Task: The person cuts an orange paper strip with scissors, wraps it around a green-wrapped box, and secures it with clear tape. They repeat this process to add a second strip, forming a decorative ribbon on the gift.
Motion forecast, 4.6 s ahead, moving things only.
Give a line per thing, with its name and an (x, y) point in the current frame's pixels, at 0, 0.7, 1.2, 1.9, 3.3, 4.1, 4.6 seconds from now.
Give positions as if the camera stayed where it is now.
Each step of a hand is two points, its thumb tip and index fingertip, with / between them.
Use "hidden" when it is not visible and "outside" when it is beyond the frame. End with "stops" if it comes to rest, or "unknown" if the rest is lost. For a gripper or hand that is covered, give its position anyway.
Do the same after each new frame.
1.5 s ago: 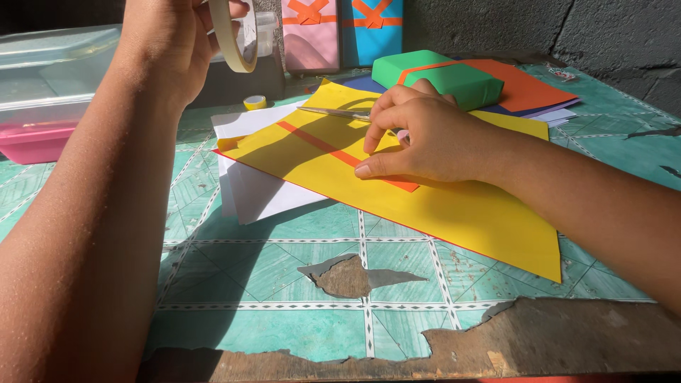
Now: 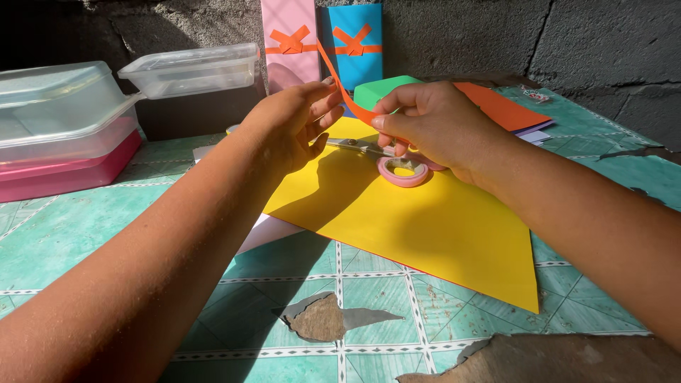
orange paper strip: (350, 104) (392, 113) (401, 98) (392, 94) (387, 85) (398, 89) (399, 89)
left hand: (328, 83)/(331, 90) (371, 90)/(372, 94) (380, 99)/(385, 108) (373, 88)/(384, 95) (367, 83)/(369, 88) (381, 87)/(383, 91) (384, 89)/(384, 98)
right hand: (378, 124)/(376, 120) (423, 78)/(417, 79) (416, 84)/(412, 80) (407, 86)/(400, 78) (403, 84)/(397, 72) (409, 81)/(405, 75) (407, 81)/(405, 75)

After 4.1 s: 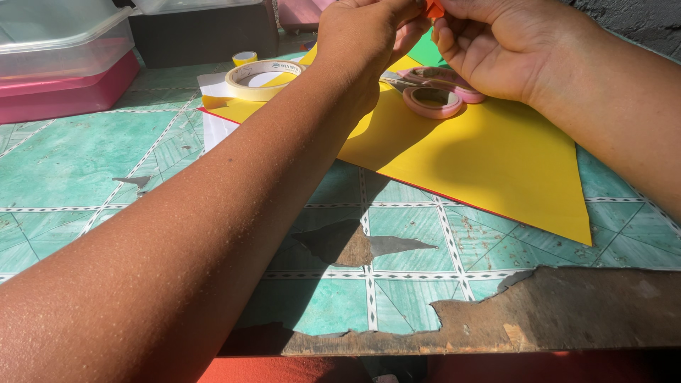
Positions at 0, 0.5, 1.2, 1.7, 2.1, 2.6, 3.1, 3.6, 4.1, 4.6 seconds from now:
pink-handled scissors: (413, 83) (413, 83) (413, 83) (413, 83) (413, 83) (413, 83) (413, 83) (409, 79) (405, 8) (396, 17)
orange paper strip: (433, 10) (435, 10) (437, 10) (431, 9) (433, 4) (431, 7) (384, 15) (326, 1) outside outside
left hand: (416, 0)/(418, 7) (421, 2)/(419, 14) (432, 2)/(425, 26) (433, 3)/(424, 21) outside/(420, 21) (428, 3)/(412, 27) outside/(389, 15) outside outside outside
right hand: outside outside (447, 5)/outside (446, 5)/(446, 8) outside (444, 5)/(438, 8) (426, 55)/(434, 59) (441, 92)/(447, 92) outside/(404, 53) outside/(408, 72)

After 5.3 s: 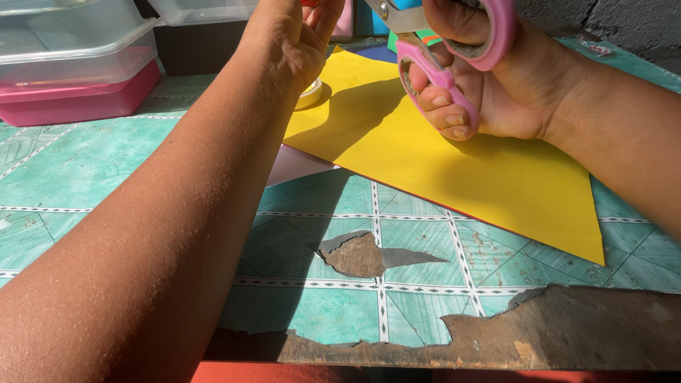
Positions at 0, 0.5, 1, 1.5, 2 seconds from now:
pink-handled scissors: (413, 31) (414, 33) (443, 32) (437, 43) (436, 43)
orange paper strip: (311, 2) (320, 7) (330, 12) (341, 18) (342, 18)
right hand: (449, 9)/(423, 83) (442, 22)/(420, 83) (485, 17)/(466, 100) (497, 27)/(472, 106) (493, 28)/(472, 103)

